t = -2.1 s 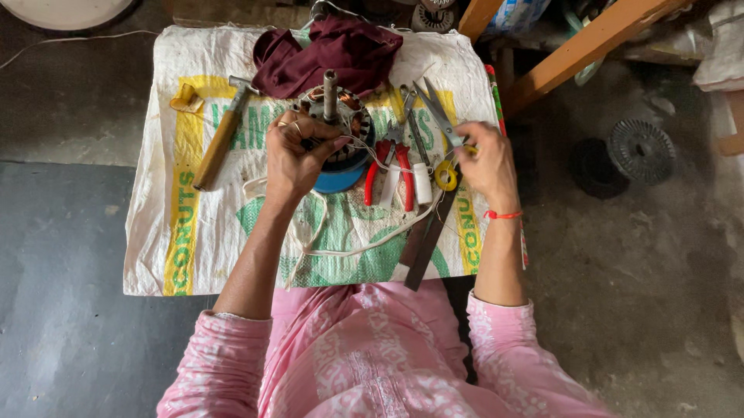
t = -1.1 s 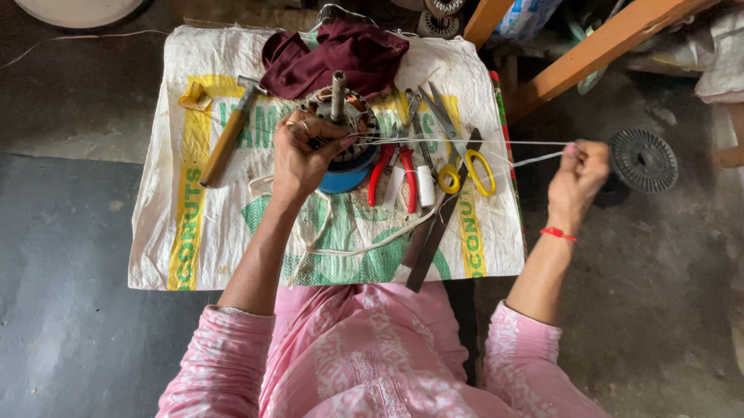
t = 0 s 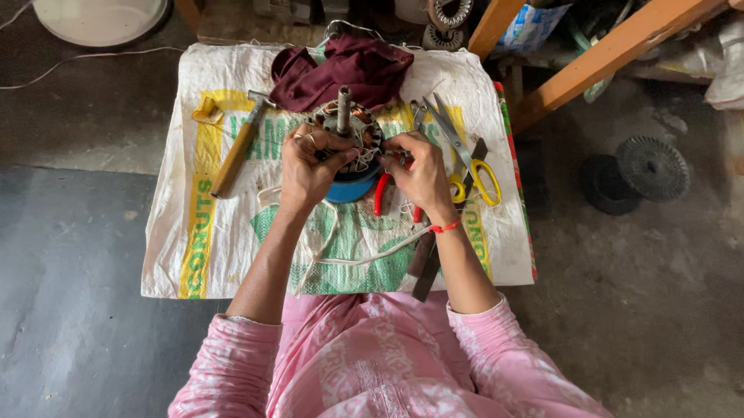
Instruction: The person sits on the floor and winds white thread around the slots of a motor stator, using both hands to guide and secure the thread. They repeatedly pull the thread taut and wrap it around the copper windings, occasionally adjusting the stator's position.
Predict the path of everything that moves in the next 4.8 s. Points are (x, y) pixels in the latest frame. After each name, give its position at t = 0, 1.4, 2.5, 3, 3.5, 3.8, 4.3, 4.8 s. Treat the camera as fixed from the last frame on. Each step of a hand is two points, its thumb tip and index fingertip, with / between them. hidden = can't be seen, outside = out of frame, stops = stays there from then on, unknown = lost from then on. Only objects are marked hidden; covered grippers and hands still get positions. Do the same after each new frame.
white thread: (372, 156) (383, 165) (373, 138) (370, 152) (369, 157) (372, 155) (365, 153) (372, 154)
right hand: (386, 159)/(390, 150) (419, 144)/(439, 136) (399, 102)/(396, 118) (379, 100)/(383, 115) (392, 141)/(393, 158) (381, 98)/(388, 116) (372, 123)/(379, 141) (397, 126)/(400, 142)

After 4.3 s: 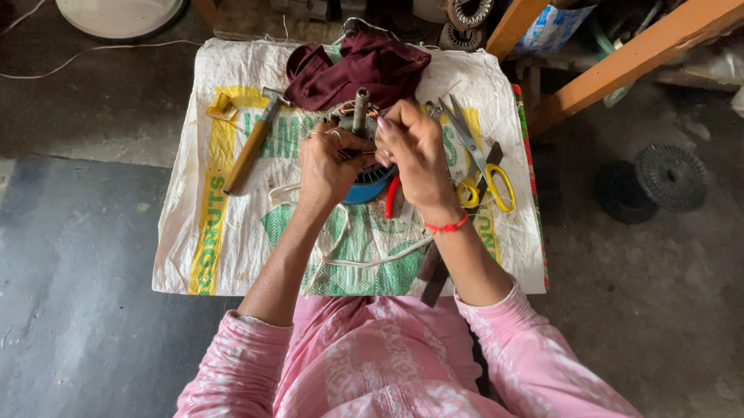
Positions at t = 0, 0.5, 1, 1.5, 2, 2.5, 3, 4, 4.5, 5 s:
white thread: (374, 154) (381, 156) (386, 151) (379, 166) (387, 142) (377, 155) (384, 159) (378, 169) (385, 165) (413, 155)
right hand: (382, 125)/(389, 144) (408, 128)/(410, 144) (391, 92)/(400, 114) (396, 174)/(396, 187) (403, 81)/(411, 103) (388, 161)/(395, 178) (410, 143)/(413, 160) (375, 192)/(379, 203) (404, 157)/(407, 174) (449, 90)/(455, 112)

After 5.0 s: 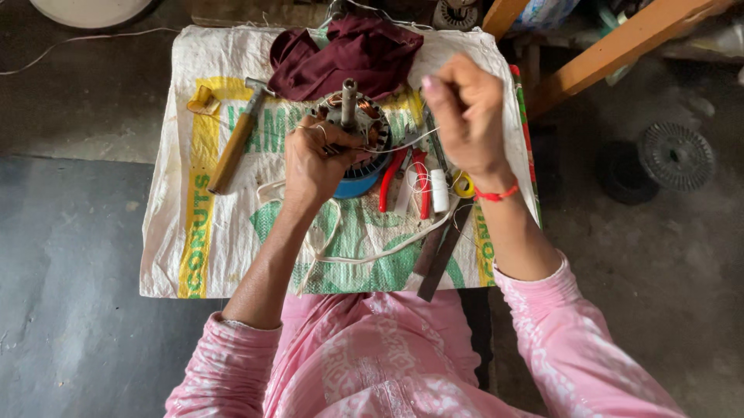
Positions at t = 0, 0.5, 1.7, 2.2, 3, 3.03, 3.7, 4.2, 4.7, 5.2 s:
white thread: (401, 146) (367, 146) (362, 161) (362, 167) (367, 174) (365, 175) (368, 169) (370, 171) (369, 168) (367, 162)
right hand: (434, 77)/(442, 100) (376, 152)/(400, 145) (358, 163)/(380, 171) (367, 171)/(382, 182) (345, 268)/(350, 255) (359, 254)/(362, 244) (368, 150)/(374, 154) (386, 139)/(391, 140) (366, 147)/(368, 127) (370, 142)/(368, 124)

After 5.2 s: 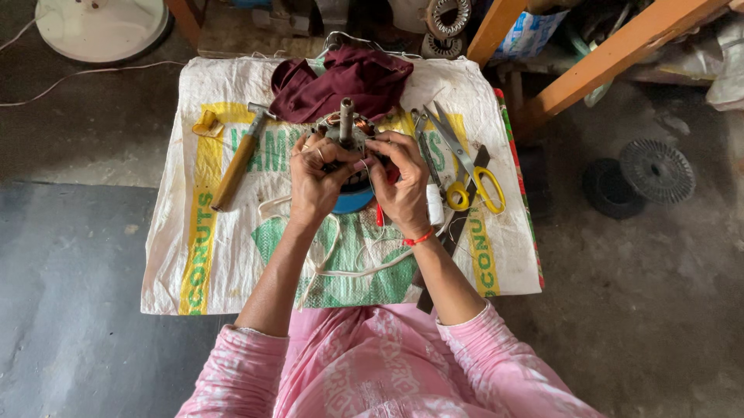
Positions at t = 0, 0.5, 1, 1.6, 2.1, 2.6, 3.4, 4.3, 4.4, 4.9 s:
white thread: (369, 176) (370, 178) (374, 186) (372, 197) (378, 193) (385, 192) (385, 197) (388, 212) stops
right hand: (371, 157)/(370, 141) (401, 138)/(396, 123) (408, 150)/(400, 147) (462, 165)/(464, 161) (450, 213)/(451, 205) (446, 174)/(449, 168) (445, 128)/(452, 126) (459, 230)/(455, 219) (458, 234)/(454, 220) (459, 236)/(460, 225)

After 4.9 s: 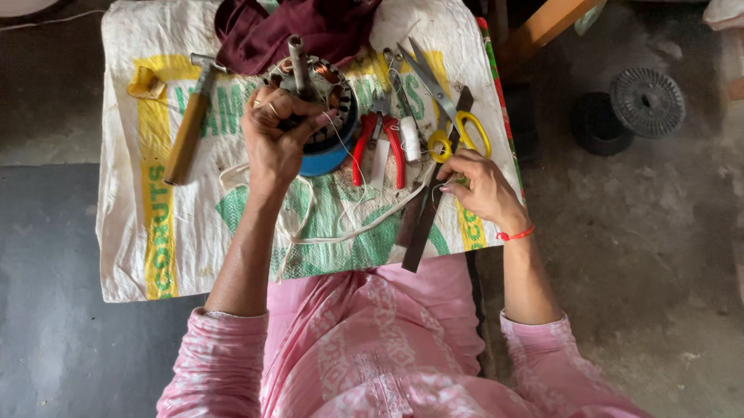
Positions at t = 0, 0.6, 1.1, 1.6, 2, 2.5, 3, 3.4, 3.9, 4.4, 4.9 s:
white thread: (359, 172) (353, 167) (352, 163) (362, 171) (358, 166) (351, 160) (339, 150) (336, 141) stops
right hand: (443, 191)/(444, 179) (438, 205)/(436, 196) (442, 198)/(443, 194) (443, 161)/(446, 157) (428, 152)/(440, 140) (409, 114)/(419, 106) (368, 70)/(376, 68) (346, 81)/(359, 81) (351, 84)/(347, 79) (344, 100)/(335, 87) (348, 128)/(346, 122)

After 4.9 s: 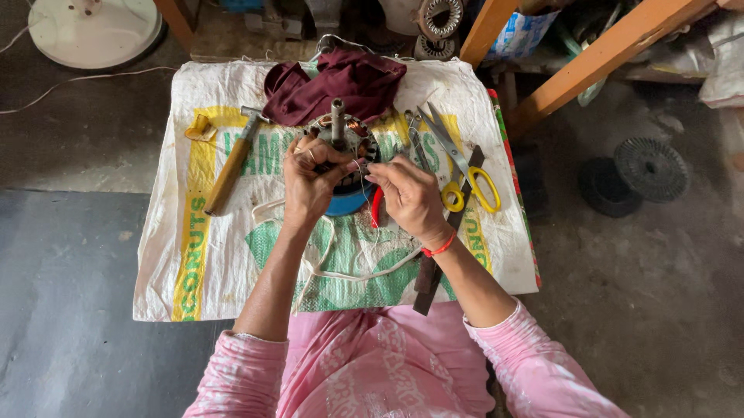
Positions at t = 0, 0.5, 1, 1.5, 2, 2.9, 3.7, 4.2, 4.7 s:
right hand: (375, 172)/(374, 167) (413, 156)/(409, 153) (409, 159)/(407, 155) (402, 160)/(401, 155) (393, 156)/(389, 151) (376, 151)/(375, 139) (356, 142)/(349, 142) (355, 135)/(361, 138) (384, 158)/(385, 152)

